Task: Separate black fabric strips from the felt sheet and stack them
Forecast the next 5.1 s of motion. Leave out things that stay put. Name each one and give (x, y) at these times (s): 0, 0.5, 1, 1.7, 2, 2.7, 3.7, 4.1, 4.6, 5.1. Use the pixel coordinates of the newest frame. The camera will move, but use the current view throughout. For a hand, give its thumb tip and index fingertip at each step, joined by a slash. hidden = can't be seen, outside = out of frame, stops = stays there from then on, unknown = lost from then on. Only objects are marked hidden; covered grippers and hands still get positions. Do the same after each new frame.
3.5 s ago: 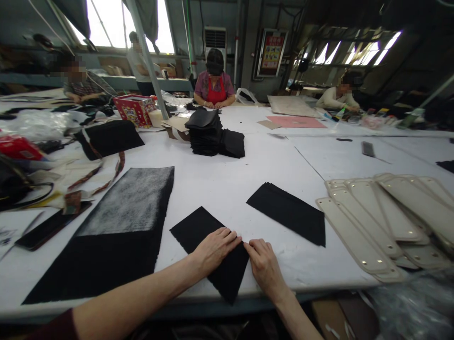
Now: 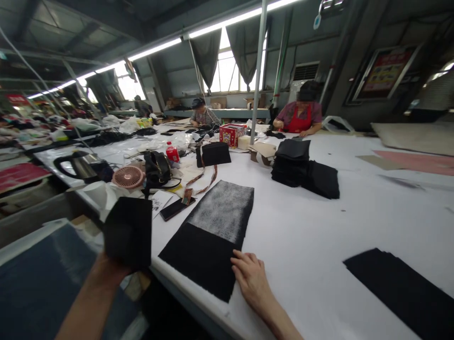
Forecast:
black fabric strip: hidden (316, 321) (304, 320) (297, 311) (294, 306) (291, 302) (296, 311) (300, 317) (299, 320) (296, 317)
right hand: (237, 265)/(231, 262) (315, 266)/(315, 280) (306, 272)/(297, 264) (304, 279)/(295, 262) (303, 280)/(293, 262) (301, 279)/(292, 263) (303, 276)/(294, 260) (311, 288)/(300, 270) (321, 302)/(309, 282) (335, 321)/(321, 299)

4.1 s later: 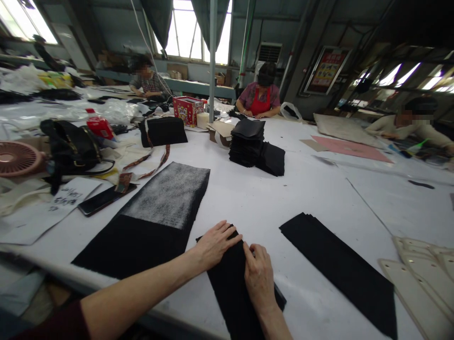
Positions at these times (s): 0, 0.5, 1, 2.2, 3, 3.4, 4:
left hand: (228, 246)/(243, 236) (232, 252)/(248, 243) (239, 260)/(254, 253) (255, 287)/(274, 281) (260, 300)/(284, 298) (259, 300)/(283, 298) (251, 291)/(276, 290)
right hand: (250, 256)/(243, 242) (256, 265)/(249, 251) (265, 278)/(256, 263) (283, 305)/(272, 288) (293, 323)/(280, 302) (301, 337)/(286, 311) (287, 320)/(281, 296)

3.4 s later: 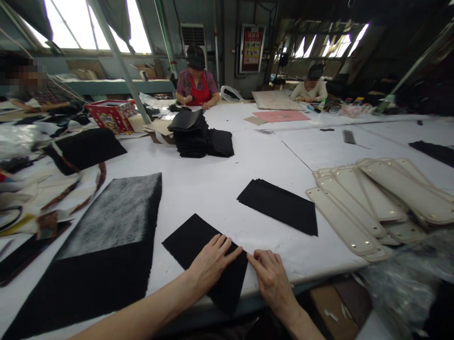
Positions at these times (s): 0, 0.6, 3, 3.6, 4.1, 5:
black fabric strip: (209, 259) (207, 260) (279, 205) stops
black fabric strip: hidden hidden hidden (209, 254) (203, 253) (198, 251)
right hand: (259, 266)/(247, 256) (247, 261)/(240, 248) (163, 223)/(161, 236) (206, 221)/(204, 221) (207, 227)/(198, 218) (208, 230)/(196, 221)

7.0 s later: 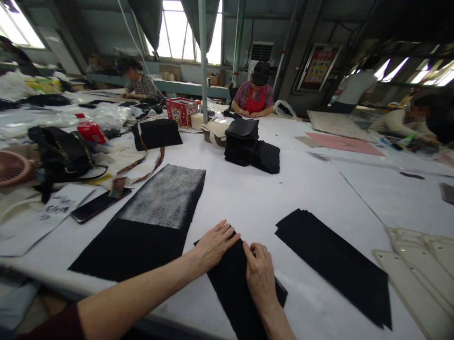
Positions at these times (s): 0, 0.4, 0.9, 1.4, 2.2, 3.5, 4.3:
black fabric strip: (237, 282) (241, 285) (238, 291) (245, 300) (253, 305) (258, 294) (254, 289)
left hand: (228, 247)/(241, 236) (231, 251)/(246, 240) (239, 256)/(252, 249) (245, 265)/(260, 258) (254, 281)/(274, 276) (260, 297)/(285, 292) (252, 289)/(278, 286)
right hand: (250, 255)/(243, 242) (256, 262)/(247, 247) (264, 271)/(253, 257) (273, 283)/(262, 270) (286, 300)/(274, 286) (303, 320)/(289, 288) (298, 327)/(282, 290)

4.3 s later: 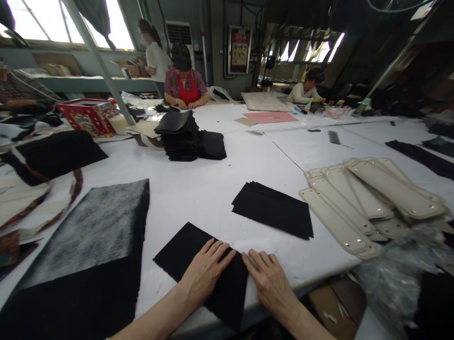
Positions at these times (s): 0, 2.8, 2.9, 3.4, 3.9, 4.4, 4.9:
black fabric strip: (205, 270) (270, 207) stops
black fabric strip: hidden outside outside (208, 264) (207, 269) (202, 267) (198, 265)
left hand: (218, 268)/(238, 252) outside outside (199, 255)/(203, 240) (193, 246)/(197, 241) (190, 240)/(198, 224) (191, 238)/(196, 224)
right hand: (258, 273)/(241, 254) (118, 280)/(111, 286) (136, 254)/(131, 267) (205, 228)/(211, 236) (206, 232)/(201, 229) (204, 237)/(194, 228) (206, 239)/(194, 230)

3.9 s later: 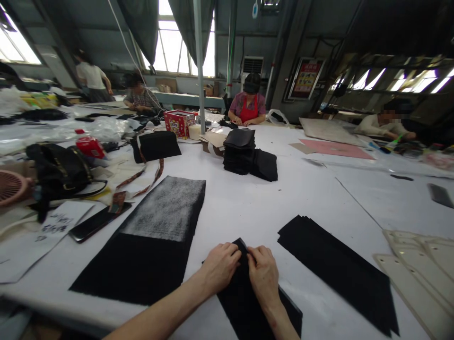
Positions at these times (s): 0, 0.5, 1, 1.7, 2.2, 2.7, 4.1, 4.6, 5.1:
black fabric strip: (248, 297) (244, 291) (240, 287) (239, 287) (241, 291) (243, 294) (245, 290) (246, 288) (247, 286)
left hand: (238, 264)/(242, 260) (236, 255)/(246, 243) (237, 254)/(243, 241) (237, 253)/(242, 240) (235, 250)/(243, 244) (234, 254)/(243, 243) (242, 260)/(255, 252) unknown
right hand: (252, 254)/(247, 249) (249, 260)/(242, 245) (250, 262)/(240, 247) (249, 262)/(240, 247) (247, 257)/(239, 244) (253, 265)/(246, 251) (269, 278)/(259, 266) unknown

